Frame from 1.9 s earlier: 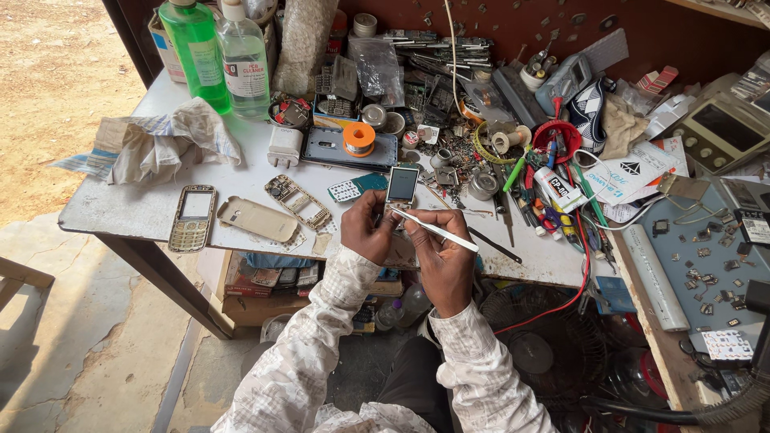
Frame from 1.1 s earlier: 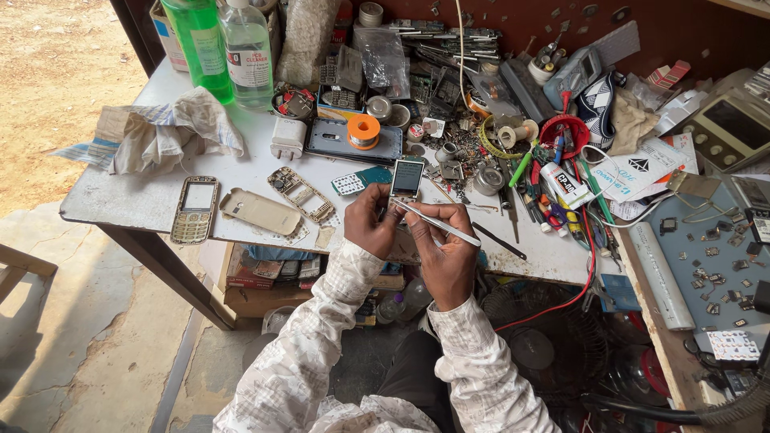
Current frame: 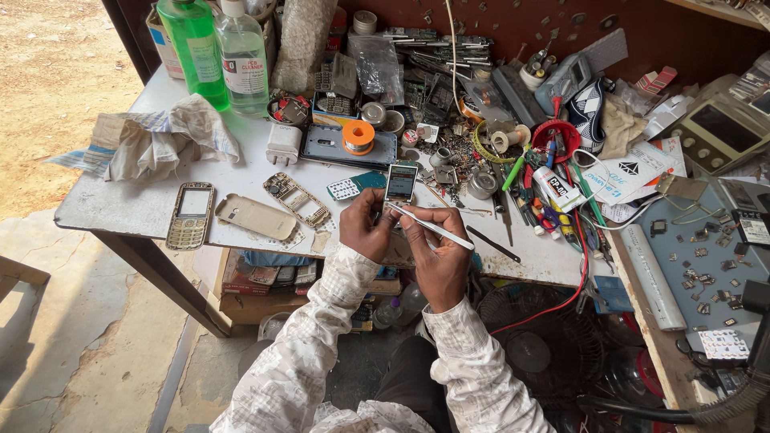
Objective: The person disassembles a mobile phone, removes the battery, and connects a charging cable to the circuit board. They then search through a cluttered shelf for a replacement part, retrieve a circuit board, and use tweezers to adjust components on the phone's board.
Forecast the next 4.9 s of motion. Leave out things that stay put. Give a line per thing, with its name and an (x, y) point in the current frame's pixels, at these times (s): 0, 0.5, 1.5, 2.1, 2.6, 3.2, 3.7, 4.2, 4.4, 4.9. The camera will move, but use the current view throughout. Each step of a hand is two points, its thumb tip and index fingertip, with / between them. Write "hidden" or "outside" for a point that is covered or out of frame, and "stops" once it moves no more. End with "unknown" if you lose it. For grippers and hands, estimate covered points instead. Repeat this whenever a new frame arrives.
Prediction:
silver tweezers: (433, 227) (449, 225) (447, 222) (452, 231) (554, 227) (525, 232) (531, 243) stops
right hand: (406, 222)/(416, 217) (425, 218)/(433, 214) (424, 217)/(434, 214) (424, 224)/(435, 217) (544, 236)/(544, 225) (530, 245)/(536, 231) (418, 211)/(415, 184) (421, 207)/(409, 198) (426, 204)/(414, 196) (440, 199)/(432, 187)

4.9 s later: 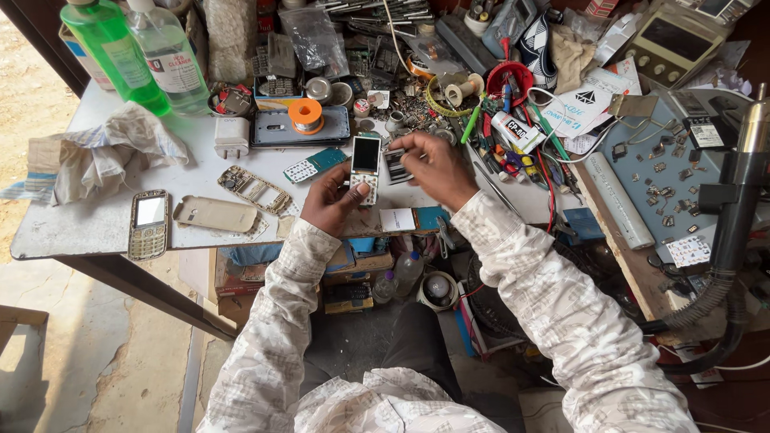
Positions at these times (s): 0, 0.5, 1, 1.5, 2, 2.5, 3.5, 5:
phone circuit board with screen: (365, 170) (337, 186) (349, 194) (358, 204) (346, 196) (346, 218) (332, 206) (332, 206)
silver tweezers: (494, 188) (494, 188) (494, 188) (494, 188) (494, 188) (494, 188) (495, 190) (324, 280)
black phone battery: (398, 166) (403, 193) stops
left hand: (367, 185)/(368, 168) (315, 171)/(358, 161) (316, 179)/(371, 165) (322, 196)/(371, 166) (340, 208)/(363, 181) (354, 235)/(348, 192) (354, 224)/(338, 180) (320, 287)/(322, 275)
right hand: (401, 163)/(392, 153) (397, 177)/(393, 159) (385, 244)/(391, 215) (400, 225)/(411, 204) (513, 213)/(507, 212) (463, 253)/(439, 252) (508, 210)/(519, 191) (548, 334)/(536, 311)

